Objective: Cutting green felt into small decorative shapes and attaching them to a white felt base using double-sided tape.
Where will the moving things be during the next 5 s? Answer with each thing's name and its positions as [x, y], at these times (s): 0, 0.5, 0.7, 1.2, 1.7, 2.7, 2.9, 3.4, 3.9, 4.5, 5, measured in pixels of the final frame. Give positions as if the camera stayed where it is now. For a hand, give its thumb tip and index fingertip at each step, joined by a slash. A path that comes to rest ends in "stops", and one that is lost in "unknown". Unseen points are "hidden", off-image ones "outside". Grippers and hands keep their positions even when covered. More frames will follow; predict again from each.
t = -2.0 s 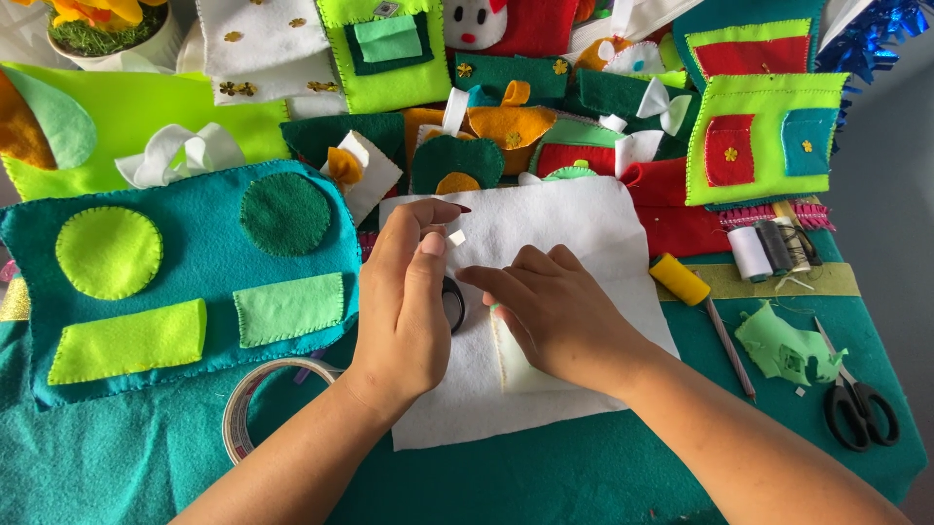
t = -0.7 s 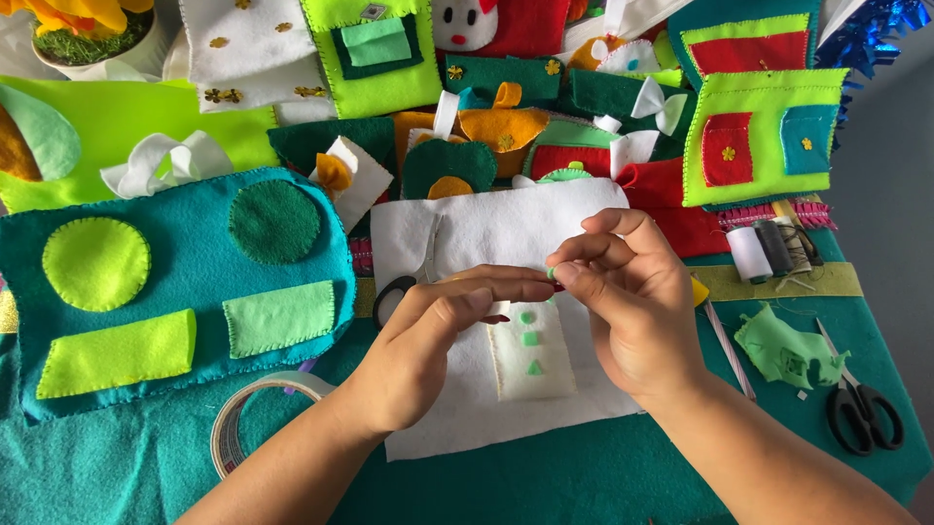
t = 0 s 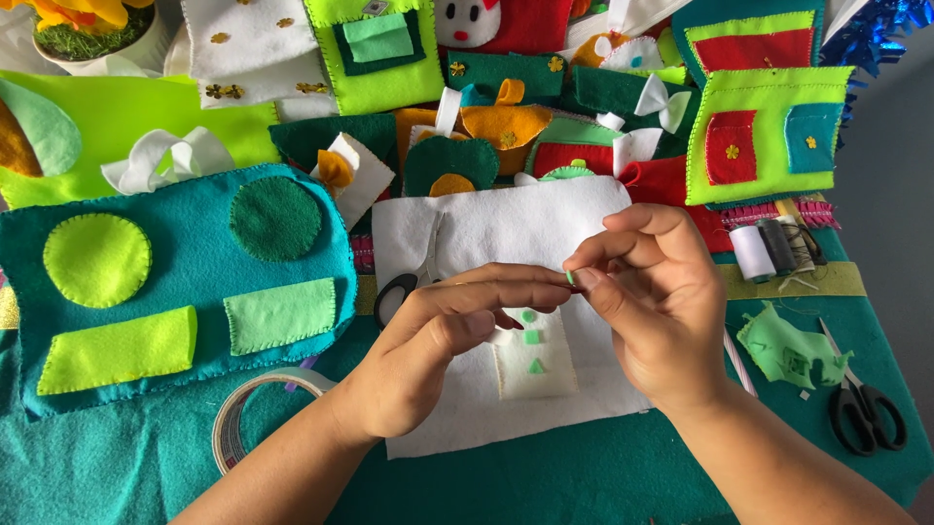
tiny light green felt piece: [569, 277] [574, 284] [572, 284] [570, 288] [571, 290] [569, 305] hidden hidden hidden hidden hidden
short white strip of double-sided tape: [498, 334] [500, 356] [494, 352] [493, 364] [488, 370] [489, 375] [501, 361] [433, 278] [420, 256] [516, 296] [527, 305]
left hand: [485, 318]/[564, 302] [490, 335]/[563, 309] [481, 331]/[562, 304] [483, 346]/[558, 311] [477, 356]/[562, 313] [480, 359]/[566, 328] [499, 343]/[558, 307] [426, 271]/[537, 221] [421, 254]/[544, 227] [510, 288]/[509, 281] [517, 298]/[516, 289]
right hand: [585, 277]/[609, 230] [588, 285]/[623, 255] [589, 285]/[622, 252] [597, 293]/[584, 287] [594, 287]/[578, 284] [577, 305]/[565, 292] [597, 285]/[581, 281] [575, 293]/[571, 280] [578, 293]/[569, 285] [574, 285]/[565, 279] [583, 270]/[569, 255]

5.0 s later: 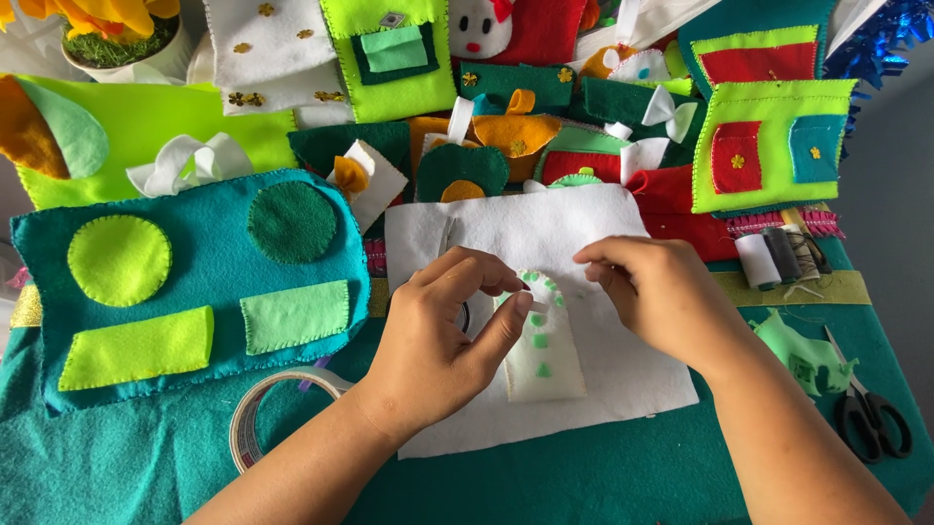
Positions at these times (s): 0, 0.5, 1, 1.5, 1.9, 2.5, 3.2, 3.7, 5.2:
small black-handled scissors: [445, 255] [445, 255] [446, 270] [451, 285] [481, 256] [560, 267] [547, 333] [535, 346] [547, 304]
short white strip of double-sided tape: [537, 306] [510, 288] [506, 290] [502, 292] [498, 294] [549, 374] [486, 282] [507, 296] [560, 390]
left hand: [528, 299]/[526, 291] [503, 276]/[506, 279] [485, 287]/[440, 297] [468, 305]/[440, 326] [475, 285]/[503, 283] [531, 356]/[565, 326] [473, 286]/[490, 287] [490, 296]/[503, 303] [546, 368]/[595, 338]
right hand: [590, 275]/[576, 260] [568, 301]/[558, 308] [595, 276]/[585, 286] [572, 280]/[573, 299] [528, 321]/[537, 283] [539, 326]/[573, 252] [534, 388]/[527, 357] [528, 405]/[525, 377] [543, 353]/[589, 341]

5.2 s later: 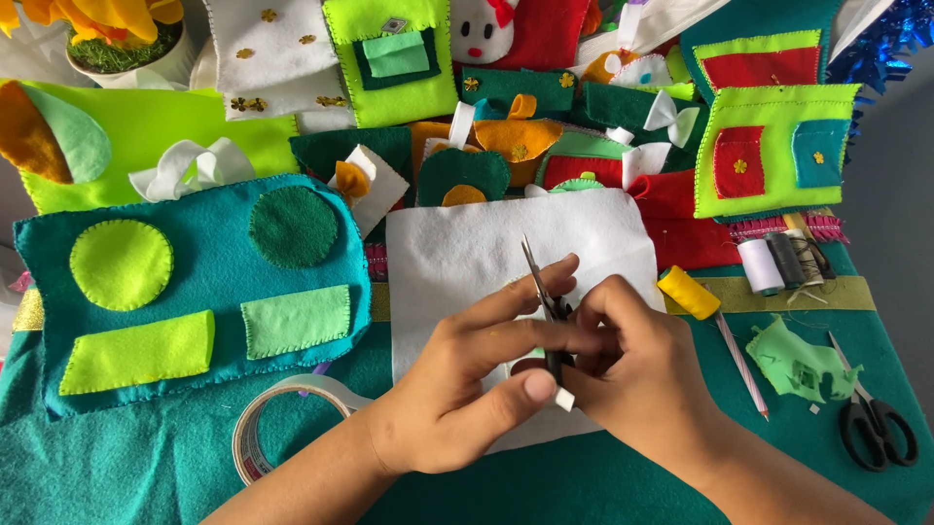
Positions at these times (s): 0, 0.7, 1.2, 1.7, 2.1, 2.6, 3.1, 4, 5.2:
small black-handled scissors: [552, 311] [552, 319] [563, 326] [572, 330] [573, 332] [582, 344] [566, 348] [554, 473] [554, 473]
short white strip of double-sided tape: [565, 398] [569, 404] [581, 433] [581, 440] [586, 448] [592, 462] [572, 431] [504, 271] hidden
left hand: [551, 376]/[600, 345] [556, 382]/[596, 321] [570, 413]/[600, 327] [570, 420]/[610, 336] [572, 429]/[611, 340] [577, 445]/[621, 344] [558, 408]/[617, 354] [484, 266]/[516, 263] [503, 282]/[478, 258]
right hand: [547, 359]/[593, 347] [596, 304]/[597, 292] [589, 304]/[596, 304] [609, 308]/[616, 315] [591, 314]/[600, 318] [602, 317]/[619, 330] [644, 304]/[651, 316] [611, 295]/[619, 297] [676, 286]/[652, 230]

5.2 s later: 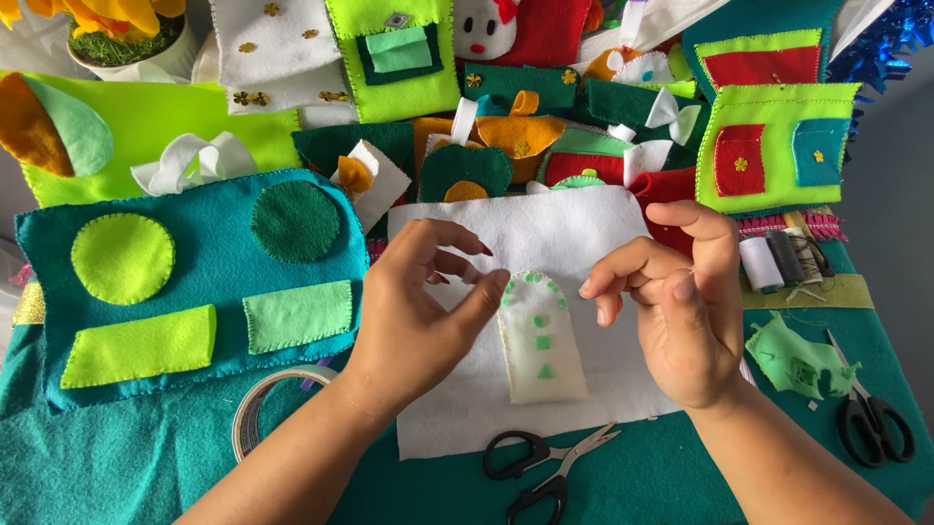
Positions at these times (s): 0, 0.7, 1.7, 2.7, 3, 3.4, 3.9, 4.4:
left hand: [504, 277]/[480, 253] [447, 293]/[464, 289] [455, 310]/[470, 302] [441, 306]/[458, 294] [441, 302]/[457, 292] [430, 297]/[450, 289] [488, 294]/[503, 298] [482, 304]/[503, 303]
right hand: [677, 281]/[654, 226] [684, 279]/[654, 227] [526, 311]/[528, 248] [536, 298]/[548, 241] [538, 300]/[552, 242] [544, 298]/[558, 240] [551, 292]/[567, 237] [558, 285]/[579, 234]

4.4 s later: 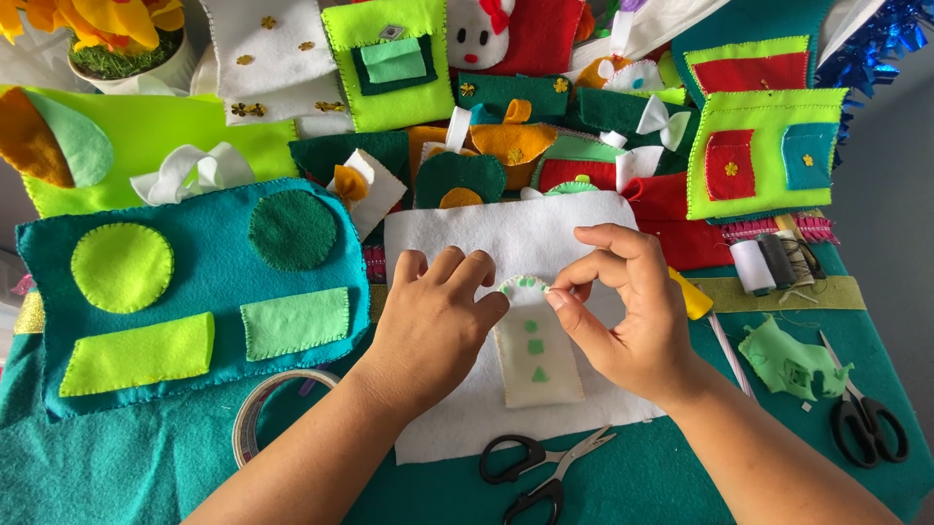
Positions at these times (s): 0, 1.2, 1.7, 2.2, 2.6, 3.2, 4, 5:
left hand: [478, 308]/[498, 306] [522, 317]/[515, 305] [533, 314]/[517, 302] [520, 303]/[518, 295] [536, 312]/[524, 302] [532, 309]/[514, 271] [529, 300]/[502, 256] [530, 304]/[506, 259]
right hand: [551, 288]/[571, 238] [563, 296]/[551, 297] [561, 283]/[554, 284] [560, 290]/[553, 283] [574, 312]/[557, 289] [572, 312]/[553, 291] [576, 319]/[535, 298] [571, 329]/[528, 292]

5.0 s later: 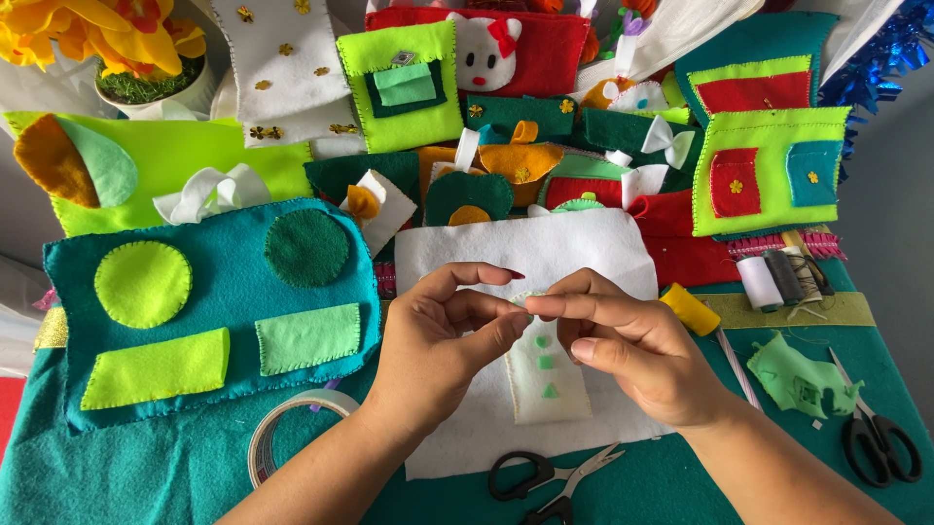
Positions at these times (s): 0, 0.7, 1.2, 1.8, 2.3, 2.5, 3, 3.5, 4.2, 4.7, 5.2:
tiny light green felt piece: [525, 305] [518, 302] [519, 305] [525, 322] hidden hidden hidden [544, 336] [544, 330] stops
left hand: [538, 323]/[514, 277] [531, 313]/[502, 280] [532, 315]/[506, 274] [528, 330]/[513, 281] [535, 344]/[528, 299] [537, 344]/[529, 300] [535, 337]/[525, 299] [534, 332]/[523, 294] stops
right hand: [579, 348]/[536, 311] [564, 344]/[523, 306] [577, 346]/[530, 308] [580, 339]/[543, 308] [552, 347]/[551, 333] [554, 346]/[554, 331] [564, 345]/[561, 328] [564, 340]/[556, 337] [555, 333]/[550, 330] stops

